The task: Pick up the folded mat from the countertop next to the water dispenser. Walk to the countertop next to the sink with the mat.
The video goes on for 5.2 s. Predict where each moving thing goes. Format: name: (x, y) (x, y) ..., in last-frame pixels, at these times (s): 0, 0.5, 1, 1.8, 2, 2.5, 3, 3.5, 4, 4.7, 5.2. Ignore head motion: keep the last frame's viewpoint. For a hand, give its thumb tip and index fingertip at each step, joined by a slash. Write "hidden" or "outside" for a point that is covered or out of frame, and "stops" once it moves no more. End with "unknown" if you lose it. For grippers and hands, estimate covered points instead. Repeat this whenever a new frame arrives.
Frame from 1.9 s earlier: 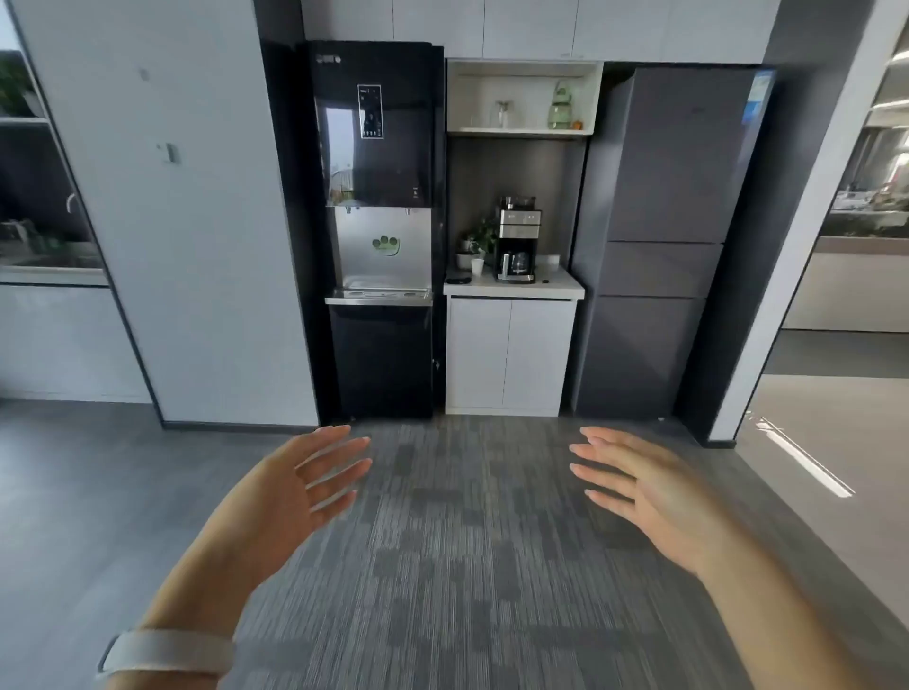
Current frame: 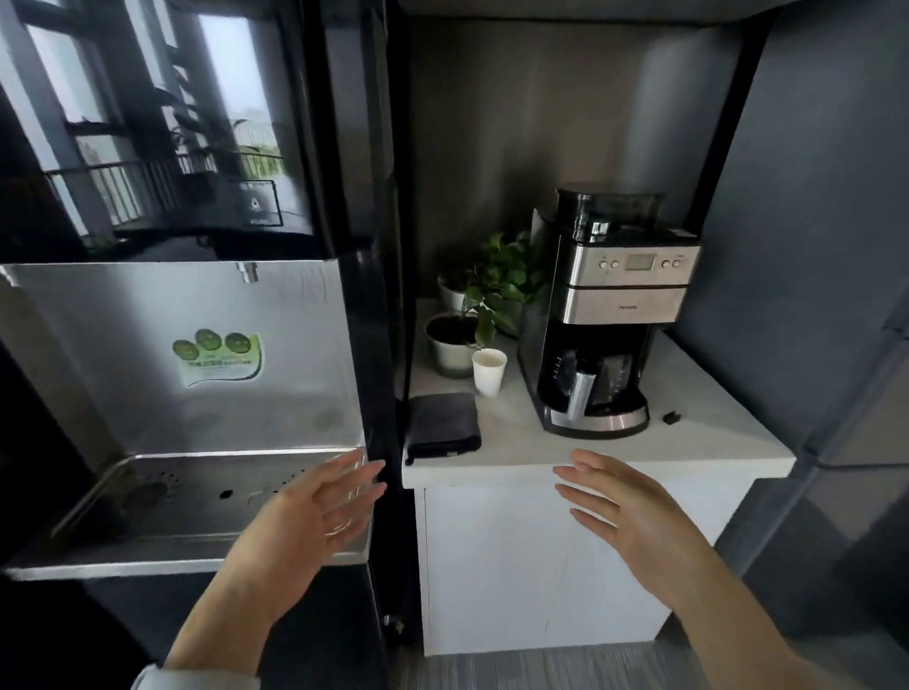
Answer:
gray and green cloth mat: (443, 425) (443, 425) (447, 425) (424, 444) (355, 495) outside hidden hidden hidden hidden outside
right hand: (578, 468)/(567, 453) (503, 406)/(498, 402) (460, 416)/(461, 420) (431, 427)/(423, 428) (360, 469)/(344, 467) outside unknown

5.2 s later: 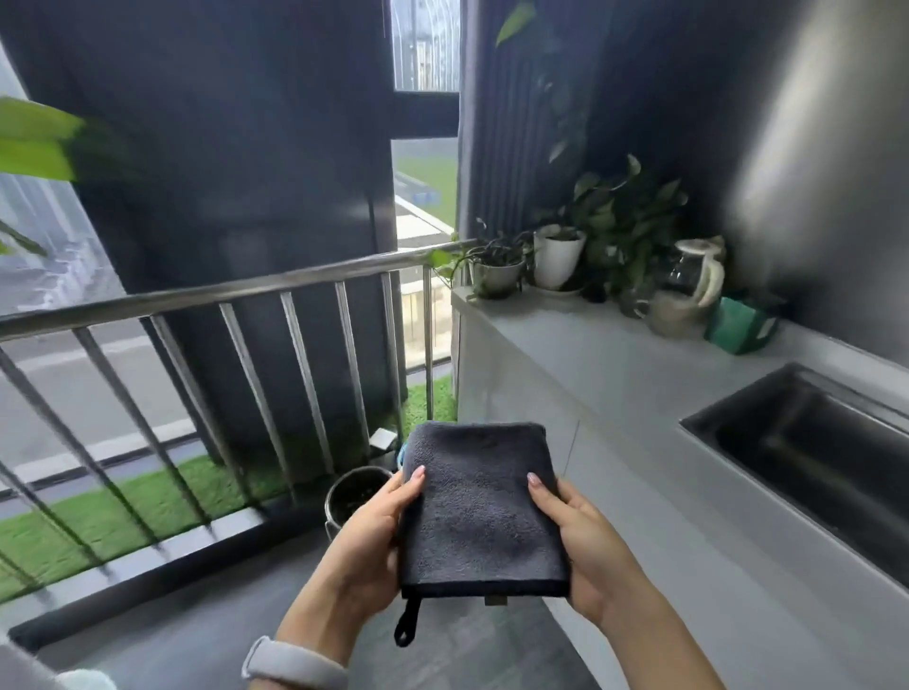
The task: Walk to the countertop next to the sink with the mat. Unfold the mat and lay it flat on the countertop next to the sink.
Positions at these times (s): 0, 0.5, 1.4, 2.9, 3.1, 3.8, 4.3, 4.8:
gray and green cloth mat: (483, 509) (528, 359) (607, 363) (575, 356) (578, 353) (575, 368) (576, 346) (597, 361)
left hand: (429, 474)/(449, 460) (503, 323)/(514, 324) (617, 328)/(623, 337) (576, 338)/(571, 333) (576, 320)/(568, 322) (516, 318)/(517, 315) (548, 279)/(549, 282) (578, 291)/(580, 287)
right hand: (523, 479)/(508, 470) (554, 335)/(550, 332) (621, 342)/(633, 345) (614, 355)/(613, 356) (619, 357)/(619, 357) (637, 389)/(645, 395) (674, 357)/(675, 353) (701, 353)/(702, 354)

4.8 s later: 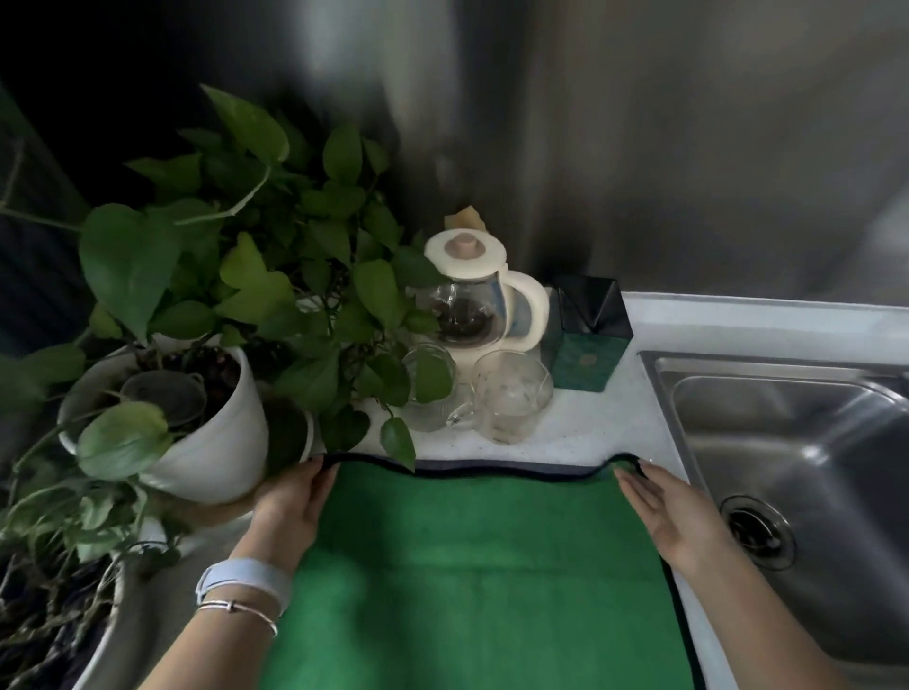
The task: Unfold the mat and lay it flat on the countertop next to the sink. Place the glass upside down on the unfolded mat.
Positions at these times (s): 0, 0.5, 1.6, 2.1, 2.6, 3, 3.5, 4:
gray and green cloth mat: (479, 576) (480, 583) (484, 610) stops
clear glass mug with handle: (508, 397) (508, 397) (508, 397) (508, 397) (508, 397) (508, 397) (507, 394) (526, 441)
left hand: (320, 455)/(319, 446) (277, 613)/(280, 573) outside (506, 645)/(498, 572) (414, 508)/(361, 462) (409, 502)/(345, 455) (462, 422)/(460, 397) (464, 454)/(473, 454)
right hand: (634, 468)/(628, 462) (658, 603)/(678, 572) outside (504, 643)/(514, 572) (573, 511)/(616, 469) (579, 509)/(623, 464) (490, 434)/(528, 382) (509, 483)/(564, 415)

